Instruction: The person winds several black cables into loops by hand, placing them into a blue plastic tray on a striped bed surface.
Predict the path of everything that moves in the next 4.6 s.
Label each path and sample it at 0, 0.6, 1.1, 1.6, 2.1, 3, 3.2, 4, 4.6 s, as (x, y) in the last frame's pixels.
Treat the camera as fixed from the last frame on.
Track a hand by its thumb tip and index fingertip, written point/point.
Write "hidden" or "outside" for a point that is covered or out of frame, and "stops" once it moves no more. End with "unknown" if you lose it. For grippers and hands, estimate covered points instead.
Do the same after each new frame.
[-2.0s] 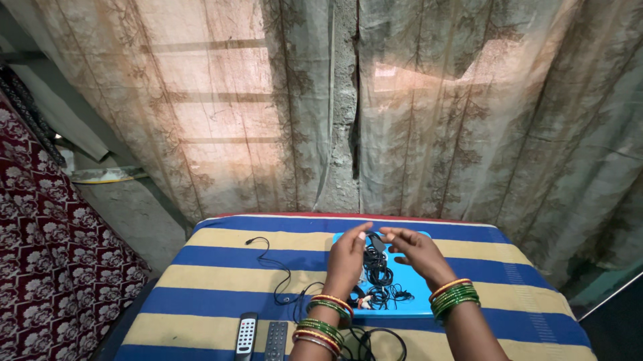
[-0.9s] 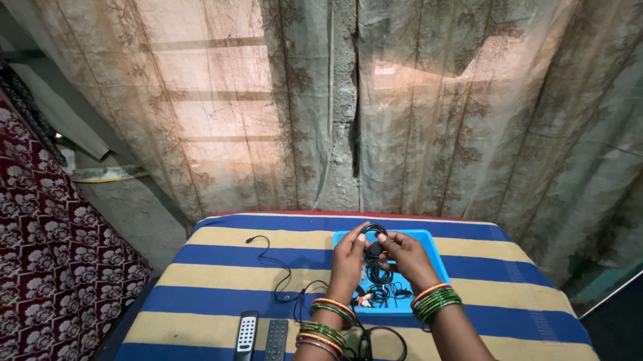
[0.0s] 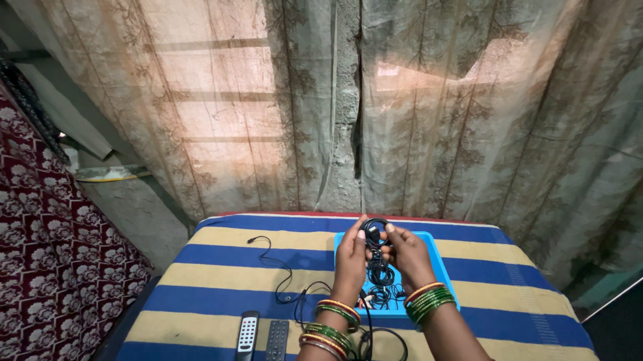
thick black cable with plug: (376, 233) (369, 232) (377, 243) (375, 236) (377, 250) (377, 237) (381, 244) stops
left hand: (362, 231)/(366, 216) (357, 233)/(364, 220) (364, 234)/(374, 221) (369, 237)/(369, 223) (371, 245)/(376, 231) (368, 234)/(371, 228) (372, 238)/(378, 230) (378, 244)/(373, 223) (374, 242)/(379, 229)
right hand: (390, 227)/(383, 234) (386, 236)/(380, 237) (383, 236)/(377, 237) (385, 230)/(379, 236) (391, 237)/(380, 241) (392, 231)/(384, 242) (389, 235)/(385, 236) (389, 238)/(391, 246) (384, 240)/(385, 248)

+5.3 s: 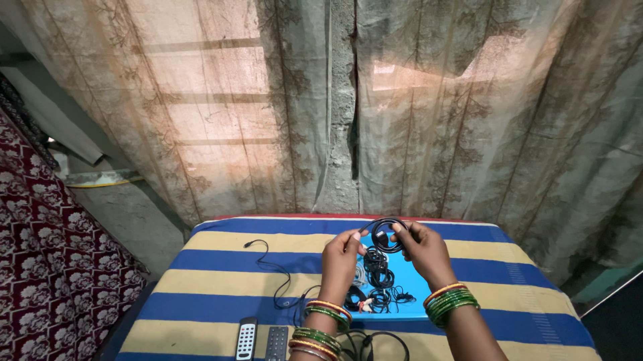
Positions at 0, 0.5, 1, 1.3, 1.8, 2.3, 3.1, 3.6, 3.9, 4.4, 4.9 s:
thick black cable with plug: (388, 235) (372, 237) (377, 256) (380, 245) (364, 246) (374, 265) (376, 241) (380, 261) (385, 248) (379, 257) (386, 237)
left hand: (358, 233)/(364, 231) (364, 243)/(355, 228) (369, 253)/(373, 241) (368, 246)/(366, 232) (353, 243)/(354, 226) (368, 260)/(372, 243) (366, 241)/(367, 227) (372, 254)/(375, 239) (376, 250)/(369, 240) (371, 245)/(374, 235) (375, 241)/(373, 226)
right hand: (396, 227)/(393, 236) (383, 236)/(376, 241) (385, 243)/(384, 261) (392, 235)/(387, 249) (381, 240)/(373, 247) (375, 252)/(373, 259) (391, 235)/(384, 238) (380, 249)/(379, 253) (391, 236)/(388, 240) (384, 242)/(383, 254) (396, 227)/(390, 235)

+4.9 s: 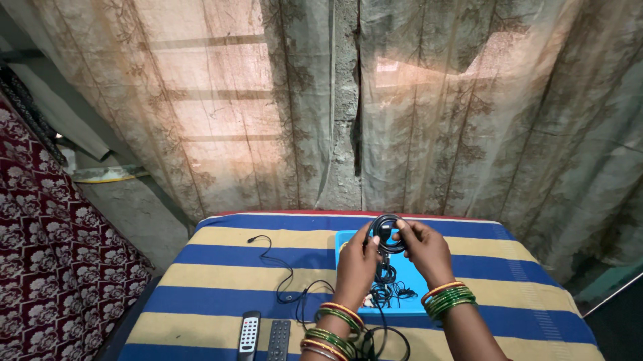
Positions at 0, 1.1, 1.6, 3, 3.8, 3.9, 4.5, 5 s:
thick black cable with plug: (389, 234) (383, 248) (379, 238) (382, 245) (385, 240) (384, 240) (377, 256) (387, 231)
left hand: (377, 237)/(376, 223) (375, 239)/(369, 224) (366, 237)/(368, 224) (370, 238)/(374, 227) (373, 243)/(371, 230) (372, 240)/(369, 227) (365, 244)/(368, 232) (370, 244)/(374, 234)
right hand: (399, 224)/(393, 231) (393, 237)/(388, 244) (399, 231)/(391, 236) (395, 229)/(388, 236) (397, 230)/(395, 242) (396, 231)/(392, 244) (382, 248)/(383, 255) (396, 224)/(391, 233)

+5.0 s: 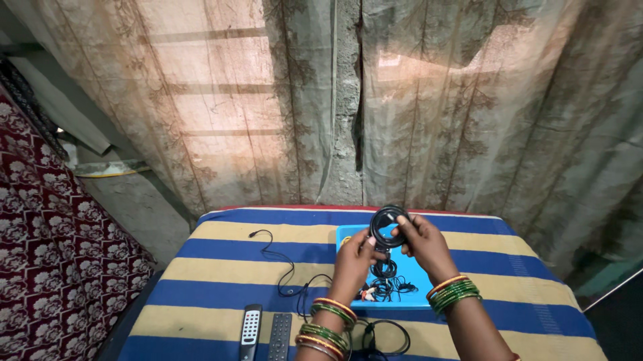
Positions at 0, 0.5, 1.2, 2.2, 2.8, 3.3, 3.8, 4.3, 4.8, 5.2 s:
thick black cable with plug: (390, 227) (387, 232) (387, 237) (378, 240) (381, 247) (373, 240) (381, 244) (382, 246) (383, 240) (388, 256)
left hand: (373, 239)/(377, 229) (356, 232)/(361, 226) (366, 228)/(364, 217) (360, 231)/(366, 221) (371, 230)/(375, 220) (360, 229)/(364, 219) (371, 231)/(372, 218) (370, 235)/(374, 225) (371, 230)/(370, 219) (380, 239)/(382, 228)
right hand: (399, 220)/(394, 228) (399, 225)/(394, 231) (397, 232)/(393, 239) (390, 234)/(381, 241) (389, 232)/(383, 247) (393, 229)/(383, 242) (389, 230)/(380, 242) (391, 227)/(381, 238) (398, 222)/(390, 235) (389, 231)/(383, 241)

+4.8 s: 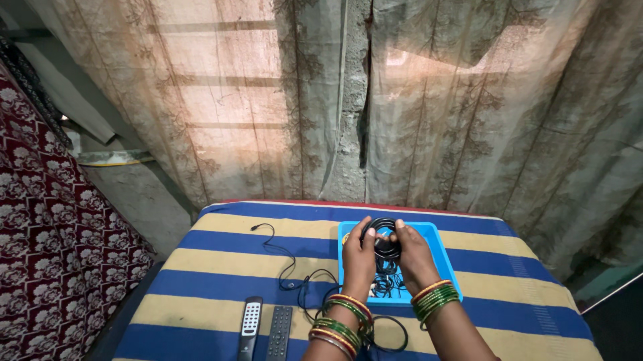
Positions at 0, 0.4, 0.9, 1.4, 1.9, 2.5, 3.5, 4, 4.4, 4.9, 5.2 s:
thick black cable with plug: (384, 239) (388, 255) (382, 249) (385, 249) (386, 244) (388, 243) (388, 242) (393, 243) (385, 244) stops
left hand: (372, 229)/(371, 217) (381, 238)/(383, 227) (374, 230)/(379, 221) (374, 232)/(378, 224) (374, 233)/(375, 222) (382, 241)/(383, 227) (384, 239)/(377, 237) (387, 250)/(386, 243) (375, 237)/(380, 228) stops
right hand: (399, 222)/(391, 234) (389, 230)/(384, 240) (389, 225)/(384, 236) (394, 226)/(386, 238) (402, 222)/(391, 234) (407, 223)/(391, 230) (389, 228)/(391, 229) (406, 224)/(403, 228) (409, 230)/(395, 238) (399, 230)/(390, 233) (401, 230)/(391, 235)

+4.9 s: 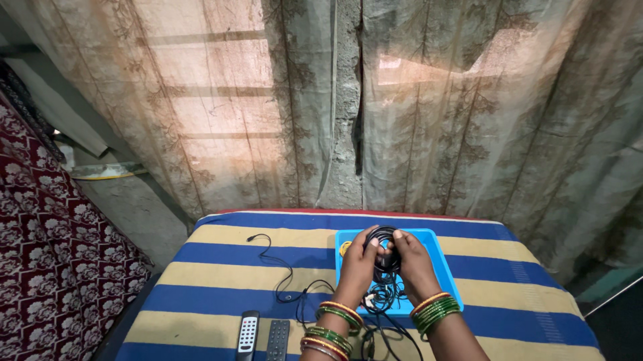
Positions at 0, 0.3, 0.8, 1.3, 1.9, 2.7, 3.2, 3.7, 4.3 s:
thick black cable with plug: (384, 250) (382, 251) (384, 250) (380, 253) (379, 255) (380, 244) (383, 242) (363, 237) (343, 240)
left hand: (376, 240)/(379, 228) (373, 243)/(376, 231) (375, 241)/(376, 229) (369, 235)/(376, 228) (367, 236)/(374, 231) (365, 239)/(368, 230) (370, 240)/(371, 225) (346, 229)/(355, 230) (326, 231)/(334, 230)
right hand: (396, 233)/(387, 237) (398, 234)/(388, 238) (391, 234)/(385, 234) (383, 234)/(377, 232) (381, 238)/(374, 239) (398, 228)/(387, 227) (399, 226)/(384, 229) (388, 234)/(380, 238) (393, 243)/(391, 241)

